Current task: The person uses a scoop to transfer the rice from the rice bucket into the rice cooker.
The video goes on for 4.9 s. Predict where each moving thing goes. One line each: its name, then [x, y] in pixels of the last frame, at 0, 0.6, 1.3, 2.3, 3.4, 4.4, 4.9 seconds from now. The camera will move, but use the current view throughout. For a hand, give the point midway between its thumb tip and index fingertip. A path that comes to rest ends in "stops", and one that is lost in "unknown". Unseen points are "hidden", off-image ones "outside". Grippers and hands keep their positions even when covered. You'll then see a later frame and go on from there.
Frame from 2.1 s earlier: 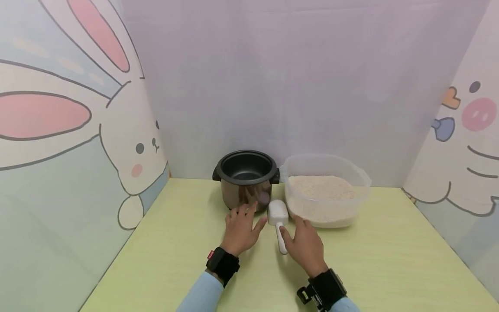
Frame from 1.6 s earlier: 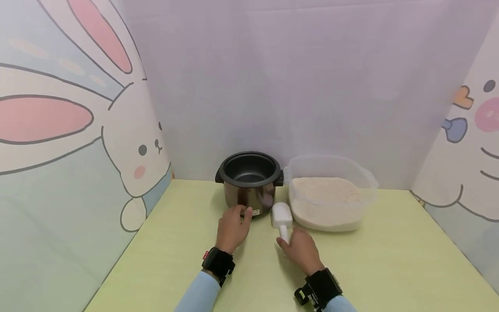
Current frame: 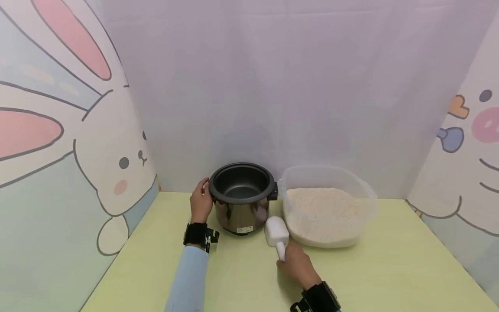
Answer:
white plastic scoop: [278, 233] [277, 233] [276, 229] [298, 177] [338, 188] [331, 197] [321, 201]
right hand: [286, 256] [286, 256] [286, 245] [306, 195] [346, 203] [339, 211] [328, 213]

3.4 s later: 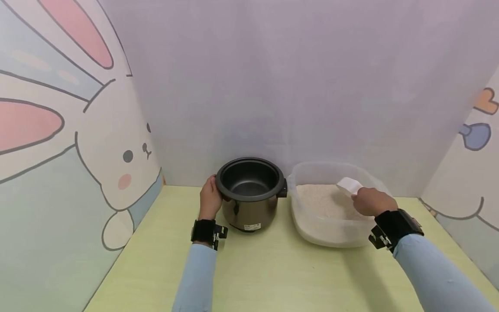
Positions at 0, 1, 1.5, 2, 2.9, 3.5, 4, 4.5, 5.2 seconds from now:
white plastic scoop: [351, 186] [343, 196] [332, 200] [325, 200] [313, 199] [318, 187] [320, 172] [305, 160] [282, 159]
right hand: [359, 202] [352, 210] [340, 212] [335, 215] [324, 206] [328, 195] [326, 181] [309, 170] [287, 171]

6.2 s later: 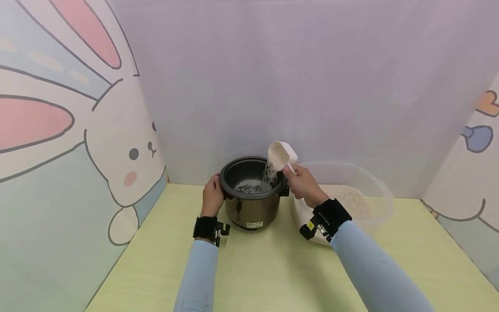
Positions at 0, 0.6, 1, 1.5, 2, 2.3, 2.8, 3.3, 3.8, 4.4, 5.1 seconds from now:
white plastic scoop: [283, 157] [280, 158] [277, 158] [274, 157] [272, 161] [270, 163] [294, 155] [326, 162] [339, 171] [352, 184] [338, 195]
right hand: [287, 171] [284, 174] [282, 173] [280, 173] [281, 177] [283, 179] [303, 173] [335, 178] [347, 187] [361, 203] [349, 210]

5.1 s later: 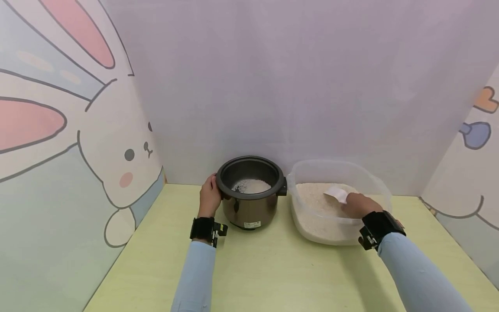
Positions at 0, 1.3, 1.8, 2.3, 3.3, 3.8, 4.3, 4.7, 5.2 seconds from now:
white plastic scoop: [337, 194] [325, 200] [317, 202] [313, 200] [322, 180] [318, 169] [302, 162] [290, 158] [286, 156]
right hand: [348, 209] [332, 212] [328, 211] [329, 208] [337, 191] [331, 181] [309, 172] [296, 170] [291, 167]

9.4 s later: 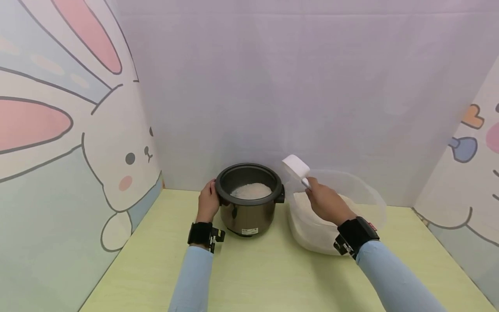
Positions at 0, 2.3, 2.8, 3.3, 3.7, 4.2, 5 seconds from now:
white plastic scoop: [297, 167] [341, 201] [333, 203] [325, 205] [319, 206] [312, 205] [307, 201]
right hand: [309, 186] [345, 216] unknown

